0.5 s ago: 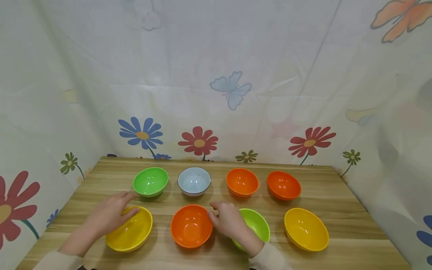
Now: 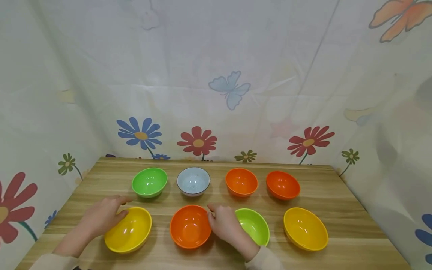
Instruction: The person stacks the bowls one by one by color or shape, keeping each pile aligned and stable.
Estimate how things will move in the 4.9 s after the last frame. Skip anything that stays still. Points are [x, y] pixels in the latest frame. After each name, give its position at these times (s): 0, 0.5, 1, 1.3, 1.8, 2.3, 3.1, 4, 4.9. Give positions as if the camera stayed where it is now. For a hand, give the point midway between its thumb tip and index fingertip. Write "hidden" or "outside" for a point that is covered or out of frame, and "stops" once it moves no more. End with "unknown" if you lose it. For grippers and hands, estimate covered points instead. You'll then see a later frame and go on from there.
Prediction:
yellow plastic bowl: [128, 229] [128, 229] [129, 229] [128, 230] [128, 230] [129, 227] [144, 216] [179, 214] [188, 221]
left hand: [137, 205] [134, 209] [133, 209] [133, 210] [133, 209] [135, 207] [150, 194] [183, 192] [192, 198]

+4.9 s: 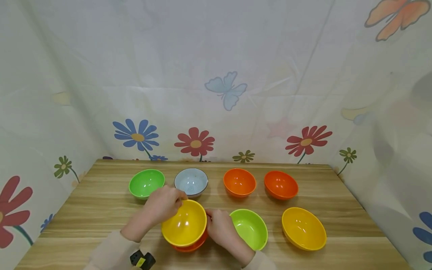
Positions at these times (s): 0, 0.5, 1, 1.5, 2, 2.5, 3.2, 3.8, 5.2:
left hand: [189, 200] [190, 201] [190, 203] [191, 204] [191, 204] [191, 204] [191, 205] [191, 205] [178, 205]

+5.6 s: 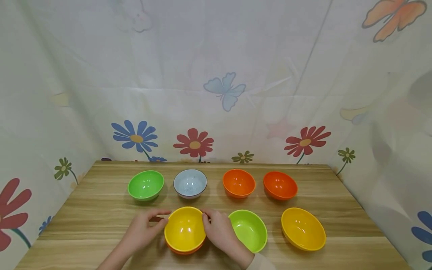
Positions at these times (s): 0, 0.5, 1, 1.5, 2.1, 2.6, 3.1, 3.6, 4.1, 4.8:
right hand: [204, 210] [204, 210] [205, 210] [204, 211] [204, 209] [201, 209] [209, 214] [226, 218] [244, 218] [259, 217]

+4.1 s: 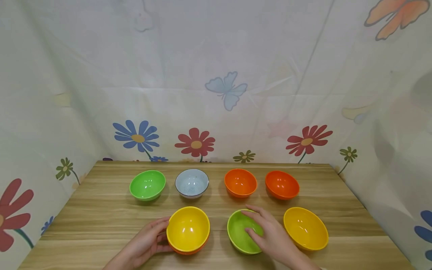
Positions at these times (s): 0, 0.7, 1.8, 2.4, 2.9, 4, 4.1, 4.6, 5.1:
lime green plastic bowl: [248, 232] [248, 232] [248, 231] [248, 231] [249, 232] [244, 228] [243, 226] [237, 219] [230, 212]
right hand: [246, 218] [261, 216] [260, 217] [262, 217] [261, 216] [256, 211] [255, 209] [250, 201] [243, 193]

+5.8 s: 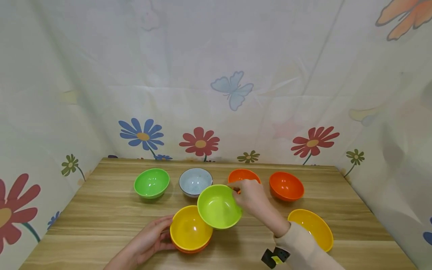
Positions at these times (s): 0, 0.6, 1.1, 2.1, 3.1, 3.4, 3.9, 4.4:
lime green plastic bowl: [220, 207] [206, 211] [198, 217] [192, 222] stops
right hand: [233, 188] [219, 191] [212, 195] [206, 200] stops

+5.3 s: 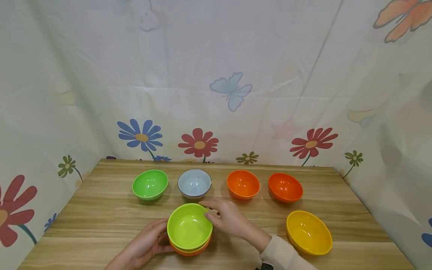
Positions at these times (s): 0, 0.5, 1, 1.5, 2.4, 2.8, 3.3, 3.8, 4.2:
right hand: [206, 206] [210, 211] [226, 217] [248, 215] [286, 214] [297, 213] [305, 214] [311, 215] [313, 214]

